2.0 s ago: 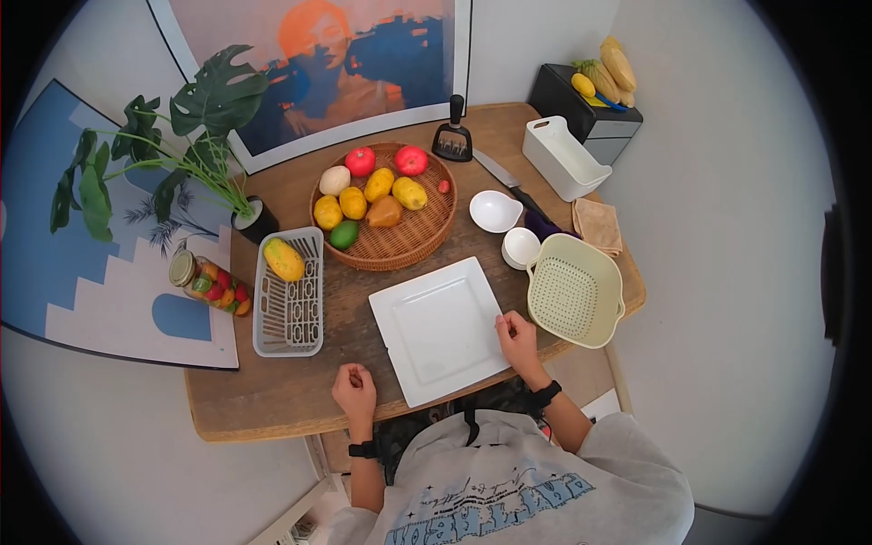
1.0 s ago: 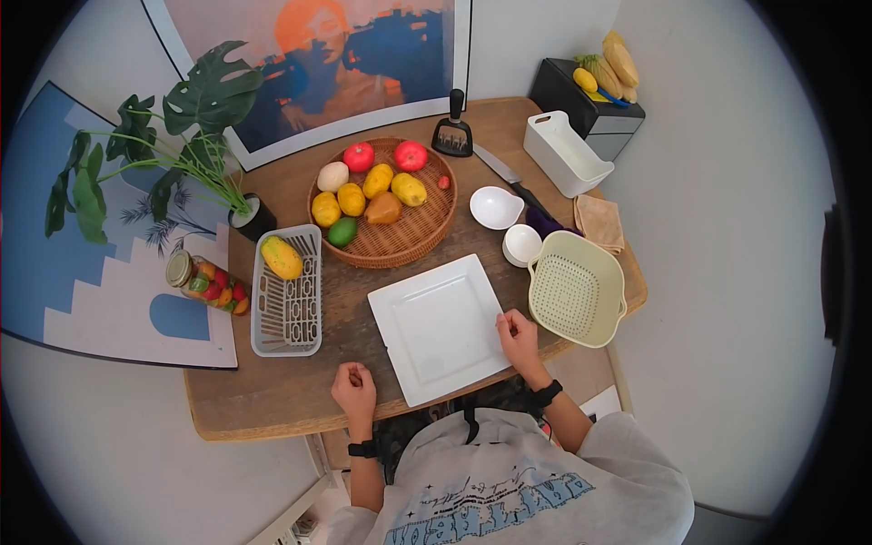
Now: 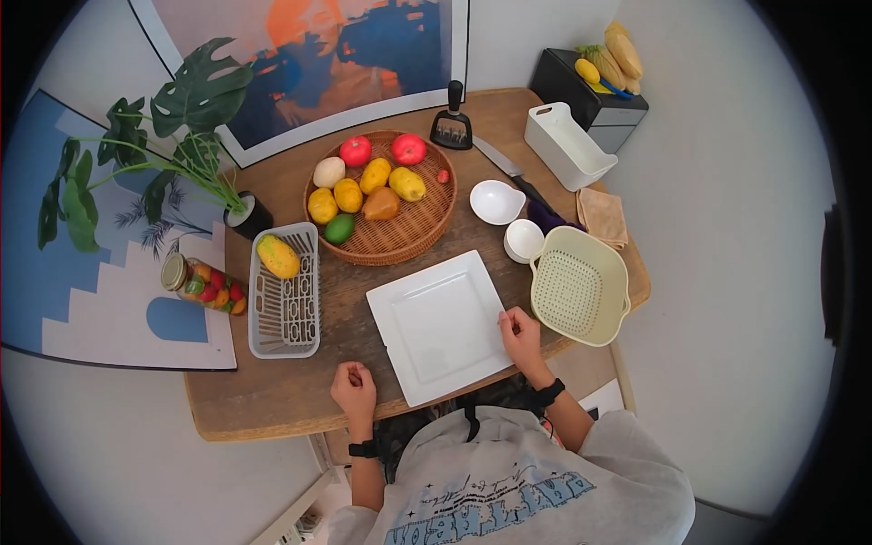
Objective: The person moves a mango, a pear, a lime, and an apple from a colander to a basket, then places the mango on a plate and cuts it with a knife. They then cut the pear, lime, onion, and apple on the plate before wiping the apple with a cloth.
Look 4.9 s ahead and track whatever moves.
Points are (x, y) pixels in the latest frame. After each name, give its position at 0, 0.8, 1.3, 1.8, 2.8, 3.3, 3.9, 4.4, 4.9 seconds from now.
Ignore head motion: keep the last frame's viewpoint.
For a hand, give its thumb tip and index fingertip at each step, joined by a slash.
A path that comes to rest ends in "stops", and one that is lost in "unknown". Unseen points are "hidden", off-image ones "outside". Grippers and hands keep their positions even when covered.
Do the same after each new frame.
black-handled kitchen knife: (508, 168) (508, 168) (508, 168) (510, 171) (544, 140) (480, 345) (459, 316) (455, 308) (453, 307)
right hand: (500, 314)/(505, 325) (499, 315)/(504, 326) (552, 253)/(551, 250) (527, 199)/(531, 183) (566, 166)/(573, 155) (498, 367)/(502, 377) (468, 348)/(474, 348) (465, 343)/(472, 346) (462, 339)/(469, 340)

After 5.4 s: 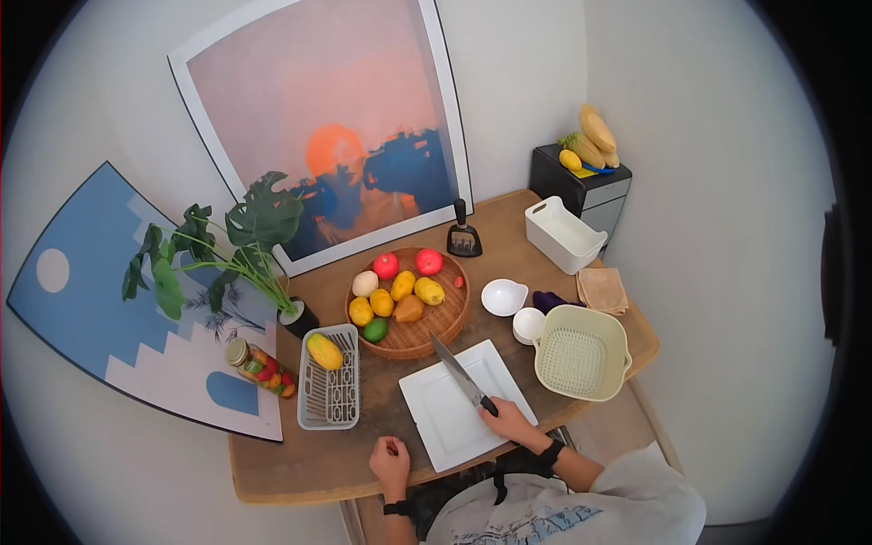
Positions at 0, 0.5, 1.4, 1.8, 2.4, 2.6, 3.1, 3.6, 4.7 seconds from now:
brown pear: (409, 309) (409, 309) (409, 309) (409, 309) (413, 307) (410, 303) (419, 402) (442, 403) (451, 406)

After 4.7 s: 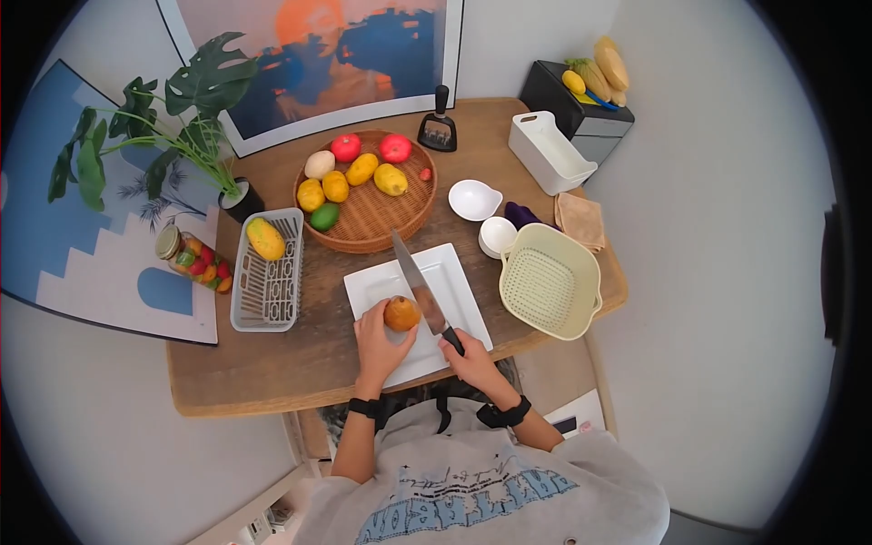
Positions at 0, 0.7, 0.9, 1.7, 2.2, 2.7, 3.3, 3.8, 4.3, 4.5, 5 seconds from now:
black-handled kitchen knife: (428, 302) (430, 311) (422, 317) (428, 319) (434, 320) (430, 321) (432, 323) (430, 323) (429, 324) (429, 326) (424, 330)
right hand: (440, 342)/(444, 347) (446, 353)/(454, 356) (449, 357)/(457, 358) (450, 364)/(460, 365) (452, 365)/(461, 365) (450, 366)/(458, 366) (451, 367)/(458, 366) (450, 367)/(456, 367) stops

